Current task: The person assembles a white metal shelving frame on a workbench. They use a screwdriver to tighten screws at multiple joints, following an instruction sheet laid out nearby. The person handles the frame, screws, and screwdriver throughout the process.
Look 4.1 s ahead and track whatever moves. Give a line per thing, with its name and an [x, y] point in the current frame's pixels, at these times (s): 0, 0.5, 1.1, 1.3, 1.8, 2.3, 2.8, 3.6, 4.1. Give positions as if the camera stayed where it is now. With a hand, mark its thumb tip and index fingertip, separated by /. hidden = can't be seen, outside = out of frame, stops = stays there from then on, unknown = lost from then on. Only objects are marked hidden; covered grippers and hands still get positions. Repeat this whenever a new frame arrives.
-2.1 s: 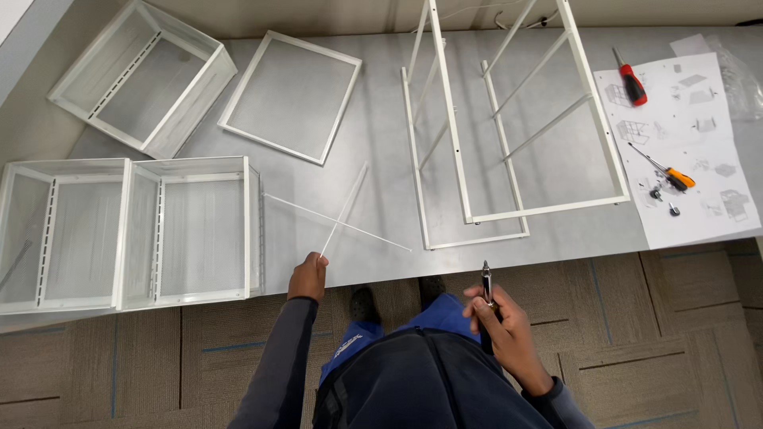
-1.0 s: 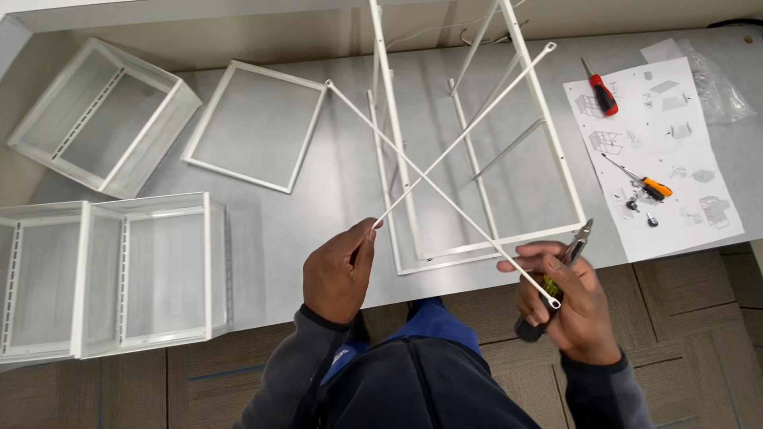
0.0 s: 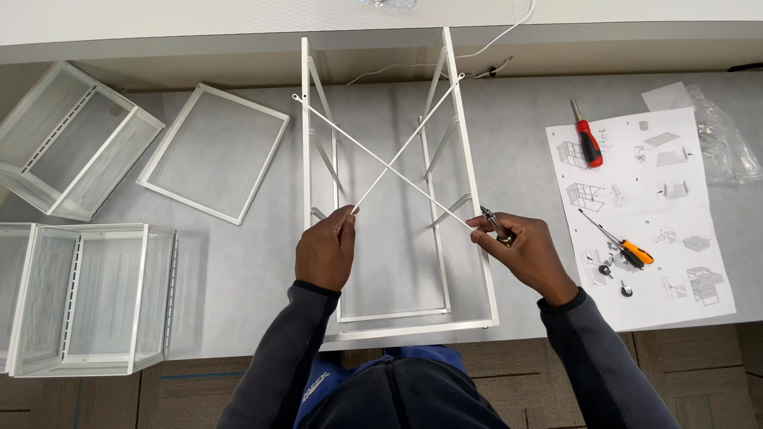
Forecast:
black and yellow-green screwdriver: [501, 231] [493, 233] [534, 265] [534, 284] [525, 352] outside [611, 416] outside outside
left hand: [349, 221]/[356, 212] [347, 221]/[352, 213] [348, 228]/[341, 204] [348, 242]/[339, 217] [381, 280]/[383, 276] [444, 341]/[449, 341] [564, 346]/[567, 348] [584, 266]/[582, 264] [572, 261]/[574, 260]
right hand: [474, 236]/[474, 226] [469, 235]/[467, 235] [518, 238]/[510, 233] [518, 257]/[510, 251] [520, 321]/[511, 315] [575, 405]/[559, 400] [614, 389]/[600, 380] [643, 413]/[633, 406] [648, 428]/[636, 418]

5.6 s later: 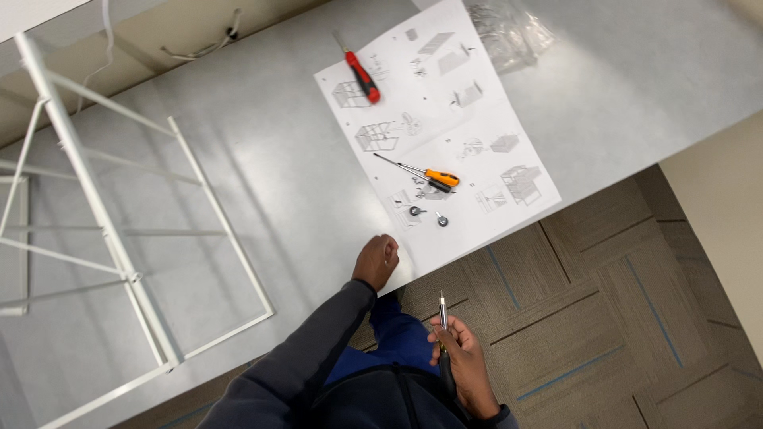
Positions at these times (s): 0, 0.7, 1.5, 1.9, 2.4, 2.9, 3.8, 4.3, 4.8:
white X-shaped cross brace: [24, 245] [24, 245] [24, 245] [24, 245] [24, 245] [24, 245] [5, 234] [21, 226] [14, 229]
black and yellow-green screwdriver: [445, 346] [360, 335] [250, 405] [238, 390] [209, 322] [196, 271] [217, 270] [211, 276] [193, 283]
small metal screw: [386, 257] [308, 334] hidden hidden [149, 359] [150, 311] [149, 264] hidden hidden
left hand: [389, 250]/[393, 250] [327, 325]/[330, 326] outside outside [147, 359]/[155, 350] [148, 312]/[150, 303] [146, 266]/[145, 256] [142, 259]/[144, 251] [134, 262]/[134, 253]
right hand: [437, 326]/[431, 321] [347, 336]/[345, 318] [232, 417]/[239, 390] [219, 404]/[226, 377] [202, 326]/[184, 311] [183, 285]/[175, 257] [214, 272]/[197, 251] [199, 281]/[191, 262] [179, 295]/[168, 268]

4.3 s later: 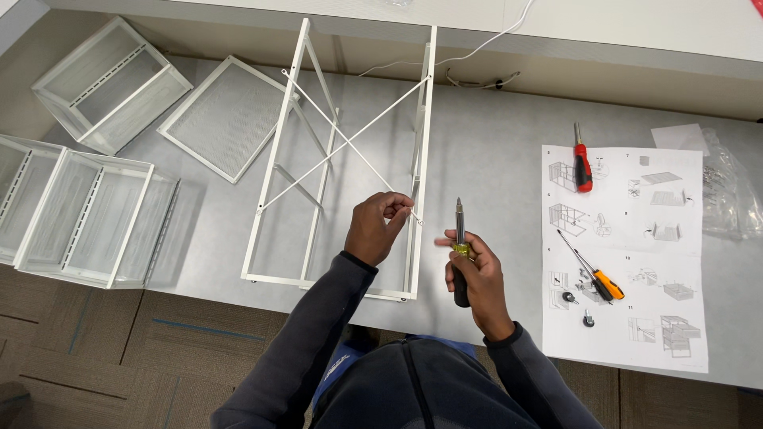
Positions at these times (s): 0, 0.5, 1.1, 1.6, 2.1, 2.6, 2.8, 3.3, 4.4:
black and yellow-green screwdriver: [460, 253] [448, 250] [452, 253] [459, 268] [482, 235] [481, 209] [468, 207] [462, 201] [446, 191]
left hand: [408, 210]/[412, 204] [404, 208]/[408, 202] [417, 221]/[420, 214] [420, 224]/[424, 220] [417, 225]/[423, 206] [417, 225]/[424, 200] [416, 225]/[425, 199] [416, 224]/[426, 200] [415, 226]/[427, 212]
right hand: [455, 252]/[446, 234] [436, 253]/[433, 228] [447, 250]/[439, 234] [469, 279]/[476, 218] [484, 260]/[498, 214] [489, 211]/[521, 178] [469, 211]/[497, 177] [460, 204]/[481, 171] [434, 194]/[444, 153]

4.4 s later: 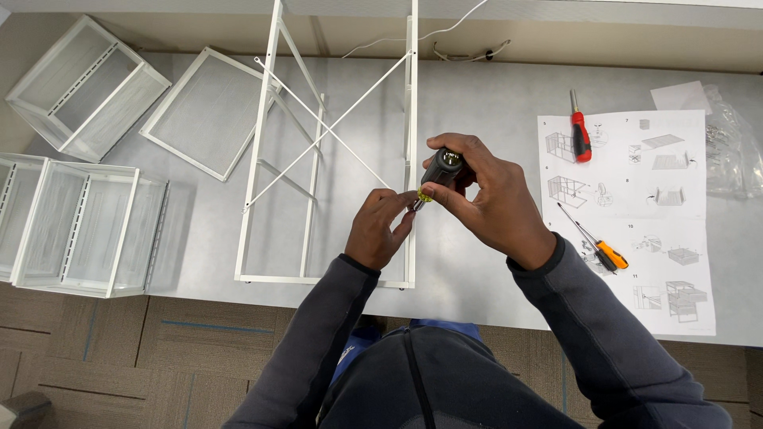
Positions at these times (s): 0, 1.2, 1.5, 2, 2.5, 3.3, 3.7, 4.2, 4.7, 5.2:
black and yellow-green screwdriver: [435, 179] [445, 175] [445, 179] [447, 176] [445, 172] [428, 171] [426, 171] [426, 180] [422, 179] [422, 169]
left hand: [410, 213]/[420, 199] [410, 208]/[414, 188] [410, 208]/[413, 187] [411, 207]/[411, 185] [410, 206]/[410, 185] [406, 210]/[403, 187] [409, 209]/[408, 189] [408, 212]/[408, 194] [408, 212]/[408, 195] [433, 197]/[411, 160]
right hand: [423, 182]/[430, 139] [438, 174]/[448, 137] [438, 177]/[446, 141] [441, 174]/[451, 138] [436, 170]/[446, 134] [413, 174]/[417, 133] [411, 176]/[414, 135] [412, 189]/[409, 146] [411, 194]/[400, 152] [394, 185]/[413, 149]

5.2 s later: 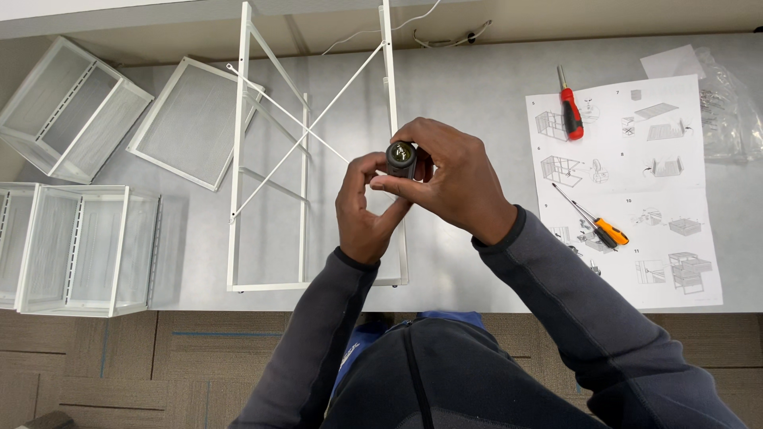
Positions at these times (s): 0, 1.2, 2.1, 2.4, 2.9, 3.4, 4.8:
left hand: [416, 190]/[391, 154] [410, 181]/[384, 157] [408, 179]/[392, 155] [404, 178]/[393, 152] [405, 183]/[395, 155] [403, 191]/[401, 152] [392, 177]/[402, 149]
right hand: [373, 181]/[388, 143] [382, 178]/[381, 140] [388, 179]/[389, 150] [385, 179]/[386, 152] [387, 183]/[388, 141] [408, 180]/[410, 144] [448, 258]/[442, 247]

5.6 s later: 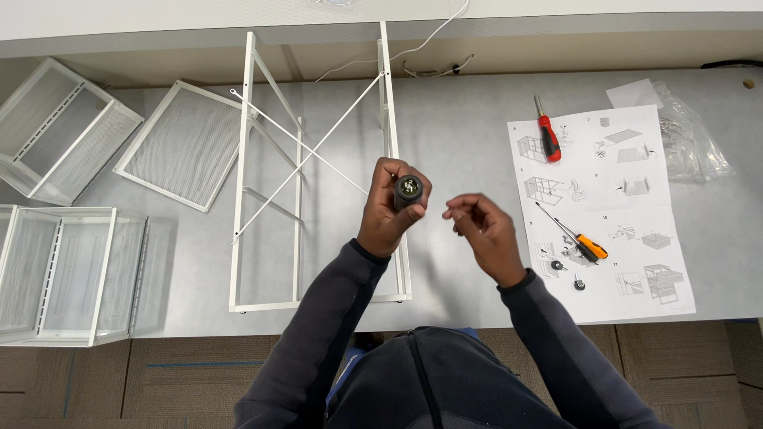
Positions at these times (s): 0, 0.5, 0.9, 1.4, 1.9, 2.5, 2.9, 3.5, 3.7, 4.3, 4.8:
black and yellow-green screwdriver: [408, 192] [412, 188] [412, 186] [408, 184] [418, 182] [420, 191] [420, 190] [410, 192] [409, 197] [413, 196] [415, 213]
left hand: [426, 211]/[410, 180] [395, 189]/[419, 180] [419, 200]/[411, 178] [387, 176]/[425, 173] [418, 198]/[416, 177] [419, 205]/[415, 173] [414, 201]/[421, 175] [402, 199]/[413, 169] [358, 169]/[364, 159] [302, 172]/[299, 168] [302, 168]/[306, 158]
right hand: [455, 215]/[449, 206] [449, 188]/[443, 179] [433, 190]/[422, 178] [432, 182]/[417, 172] [423, 188]/[416, 175] [409, 196]/[408, 168] [399, 191]/[398, 173] [390, 194]/[384, 173] [391, 201]/[385, 179] [396, 209]/[404, 174] [395, 228]/[397, 192]

